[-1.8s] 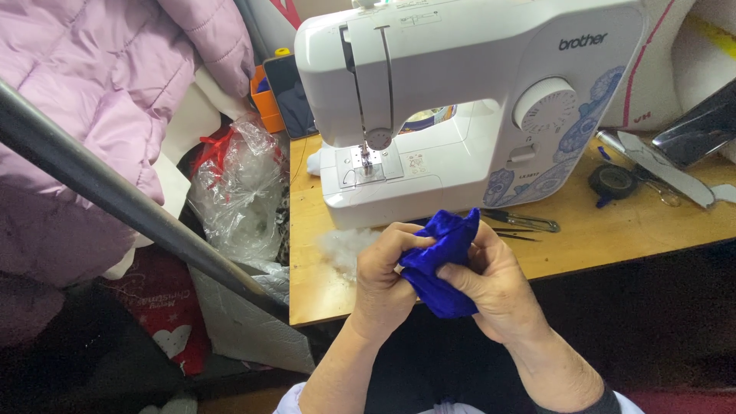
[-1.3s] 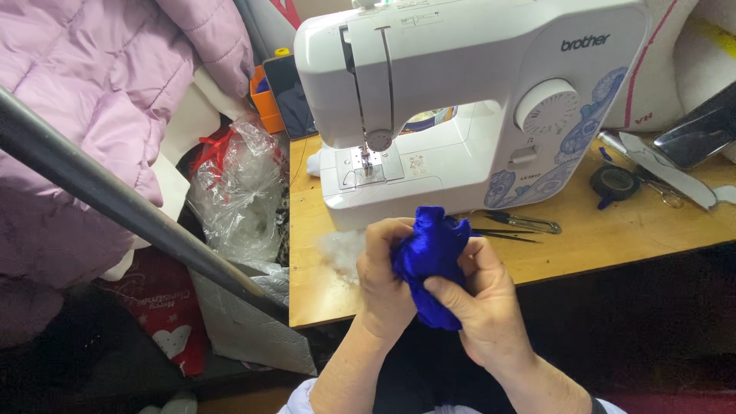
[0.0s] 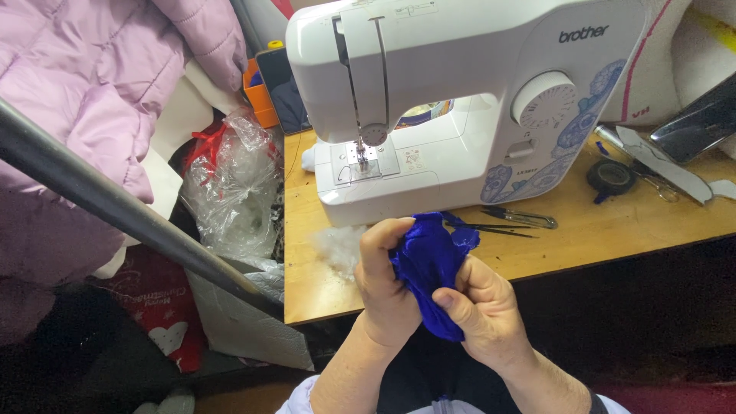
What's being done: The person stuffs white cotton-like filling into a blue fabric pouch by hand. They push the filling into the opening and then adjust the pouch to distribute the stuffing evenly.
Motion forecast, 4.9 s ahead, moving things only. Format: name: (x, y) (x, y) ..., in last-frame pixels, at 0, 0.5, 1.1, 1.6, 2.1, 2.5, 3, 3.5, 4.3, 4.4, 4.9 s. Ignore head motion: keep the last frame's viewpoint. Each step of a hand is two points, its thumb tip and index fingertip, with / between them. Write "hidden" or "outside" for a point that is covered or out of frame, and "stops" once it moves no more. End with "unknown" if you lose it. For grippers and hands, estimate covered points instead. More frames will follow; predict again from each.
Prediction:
blue velvet fabric pouch: (431, 270) (448, 276) (448, 271) (448, 269) (458, 273) (439, 273) (448, 276) (448, 271) (442, 240) (439, 240) (420, 233)
left hand: (440, 258)/(404, 226) (458, 268)/(452, 223) (437, 258)/(437, 233) (429, 254)/(437, 252) (458, 268)/(468, 219) (432, 257)/(428, 238) (458, 260)/(440, 248) (460, 265)/(437, 230) (462, 270)/(447, 225) (467, 274)/(446, 233) (420, 242)/(417, 223)
right hand: (442, 292)/(450, 298) (457, 278)/(453, 270) (461, 271)/(461, 272) (459, 270)/(454, 261) (470, 272)/(466, 261) (446, 292)/(462, 301) (462, 281)/(480, 272) (464, 267)/(481, 259) (460, 273)/(477, 237) (462, 276)/(467, 235) (451, 281)/(472, 284)

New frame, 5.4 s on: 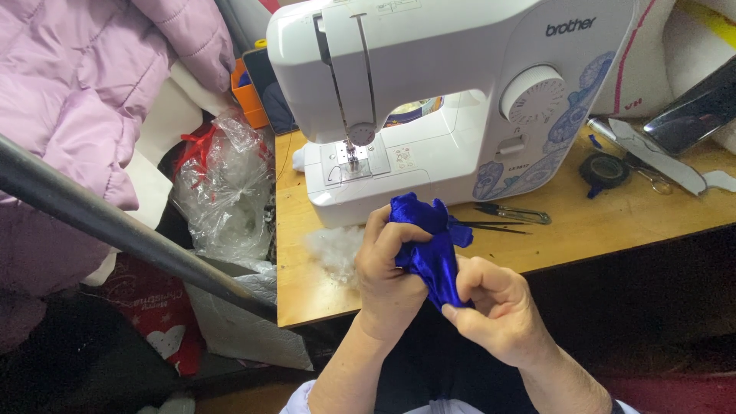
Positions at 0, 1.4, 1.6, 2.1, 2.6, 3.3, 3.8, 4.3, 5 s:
blue velvet fabric pouch: (428, 246) (431, 261) (433, 267) (417, 235) (405, 236) (399, 219) (395, 219) (420, 233) (471, 273)
black tweezers: (495, 227) (495, 227) (495, 227) (495, 227) (477, 224) (512, 245) (464, 280) (473, 277) hidden
left hand: (433, 254)/(424, 240) (429, 265)/(419, 224) (414, 298)/(395, 217) (368, 226)/(384, 217) (360, 236)/(368, 221) (352, 228)/(365, 213) (350, 231)/(356, 217) (372, 239)/(378, 222) (441, 279)/(430, 237)
right hand: (444, 312)/(467, 312) (443, 255)/(438, 219) (442, 257)/(444, 228) (476, 291)/(466, 277) (478, 243)/(476, 229) (520, 263)/(517, 236) (479, 301)/(470, 275) (482, 292)/(470, 270) (497, 300)/(507, 300)

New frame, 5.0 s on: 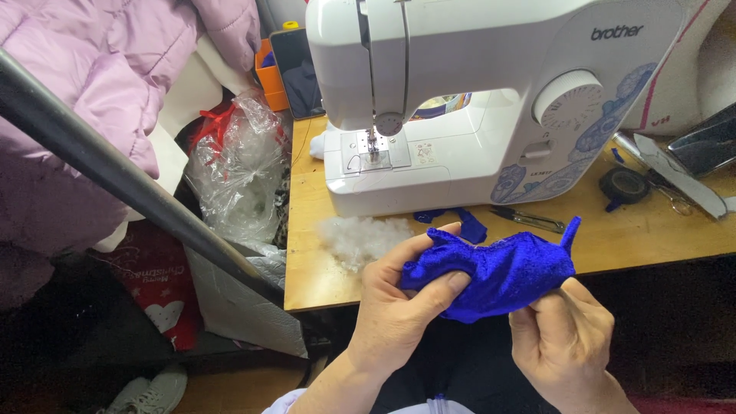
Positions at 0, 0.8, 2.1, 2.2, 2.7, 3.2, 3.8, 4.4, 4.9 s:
blue velvet fabric pouch: (492, 274) (492, 280) (491, 272) (479, 258) (500, 268) (498, 266) (479, 256) (494, 277) (485, 270)
left hand: (464, 277)/(455, 235) (465, 277)/(460, 252) (461, 261)/(466, 238) (450, 256)/(449, 223) (478, 272)/(469, 239) (470, 273)/(441, 227) (443, 250)/(439, 227) (468, 267)/(458, 235) (451, 255)/(457, 228)
right hand: (515, 303)/(524, 305) (503, 306)/(514, 313) (492, 305)/(497, 292) (508, 294)/(510, 281) (508, 287)/(514, 286) (511, 284)/(516, 300) (518, 289)/(520, 279) (488, 307)/(495, 318) (497, 300)/(505, 307)

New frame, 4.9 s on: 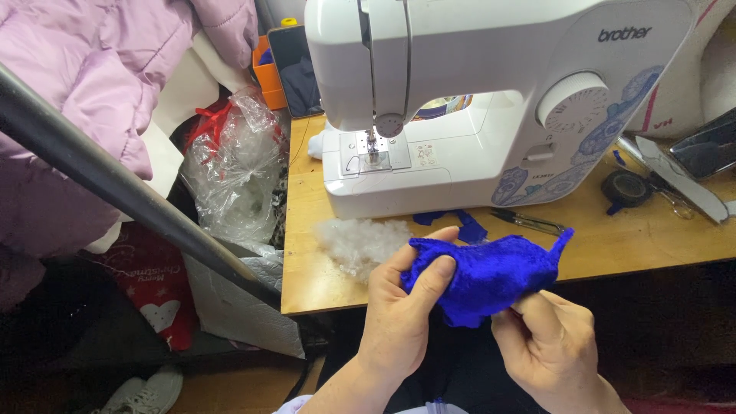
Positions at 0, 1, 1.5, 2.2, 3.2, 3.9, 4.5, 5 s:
blue velvet fabric pouch: (485, 276) (499, 287) (486, 273) (496, 285) (503, 279) (496, 273) (487, 273) (478, 263)
left hand: (452, 262)/(458, 233) (480, 274)/(472, 255) (453, 254)/(454, 242) (474, 270)/(477, 256) (479, 274)/(455, 224) (470, 257)/(465, 227) (463, 253)/(462, 230) (447, 244)/(442, 230)
right hand: (498, 306)/(505, 313) (491, 312)/(498, 283) (491, 310)/(497, 300) (492, 312)/(493, 304) (521, 292)/(516, 304) (511, 284)/(502, 289) (499, 290)/(493, 284) (486, 300)/(492, 290)

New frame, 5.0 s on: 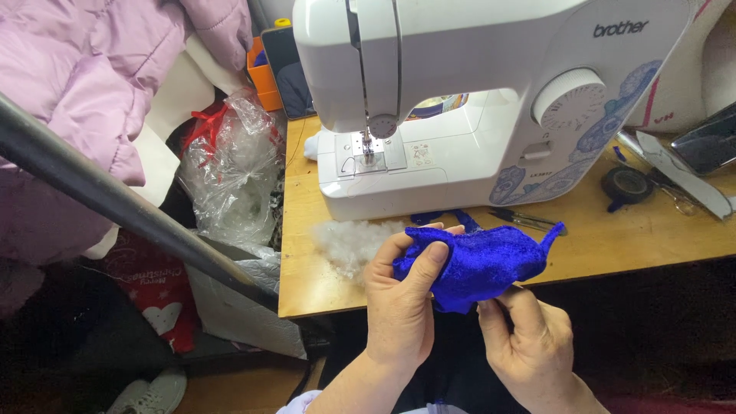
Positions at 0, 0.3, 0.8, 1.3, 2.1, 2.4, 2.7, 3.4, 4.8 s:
blue velvet fabric pouch: (476, 265) (475, 271) (486, 280) (480, 274) (489, 284) (482, 276) (469, 264) (487, 280) (476, 260)
left hand: (443, 246)/(438, 232) (443, 240)/(444, 230) (461, 255)/(468, 248) (463, 258)/(467, 244) (469, 262)/(473, 253) (465, 260)/(464, 238) (428, 240)/(434, 231) (465, 264)/(451, 256) (457, 263)/(450, 234)
right hand: (485, 301)/(491, 291) (474, 304)/(477, 299) (481, 303)/(478, 284) (486, 300)/(479, 285) (489, 300)/(500, 299) (485, 297)/(488, 286) (494, 305)/(498, 292) (485, 302)/(491, 280) (487, 283)/(487, 274)

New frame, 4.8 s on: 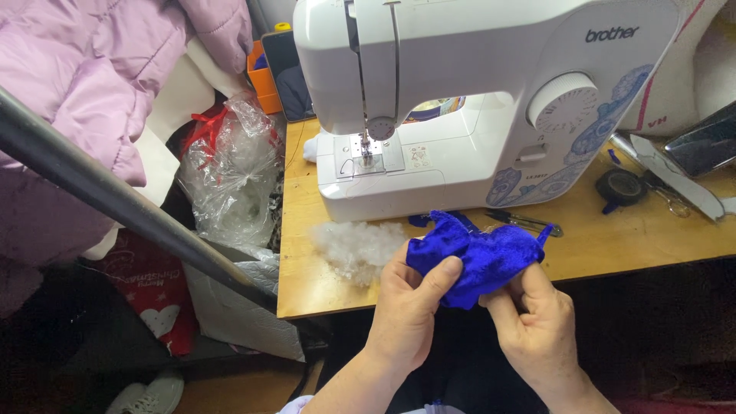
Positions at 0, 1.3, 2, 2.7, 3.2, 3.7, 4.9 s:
blue velvet fabric pouch: (474, 260) (407, 227) (394, 227) (411, 248) (409, 252) (411, 255) (433, 279)
black tweezers: hidden (486, 268) (491, 224) (514, 242) stops
left hand: (455, 262)/(448, 235) (373, 221)/(379, 210) (359, 221)/(365, 213) (396, 235)/(401, 216) (374, 224)/(382, 228) (381, 240)/(386, 222) (417, 269)/(417, 278)
right hand: (484, 283)/(485, 274) (500, 288)/(501, 274) (504, 234)/(504, 223) (449, 254)/(449, 257) (476, 268)/(476, 259) (448, 267)/(458, 244) (461, 281)/(461, 283)

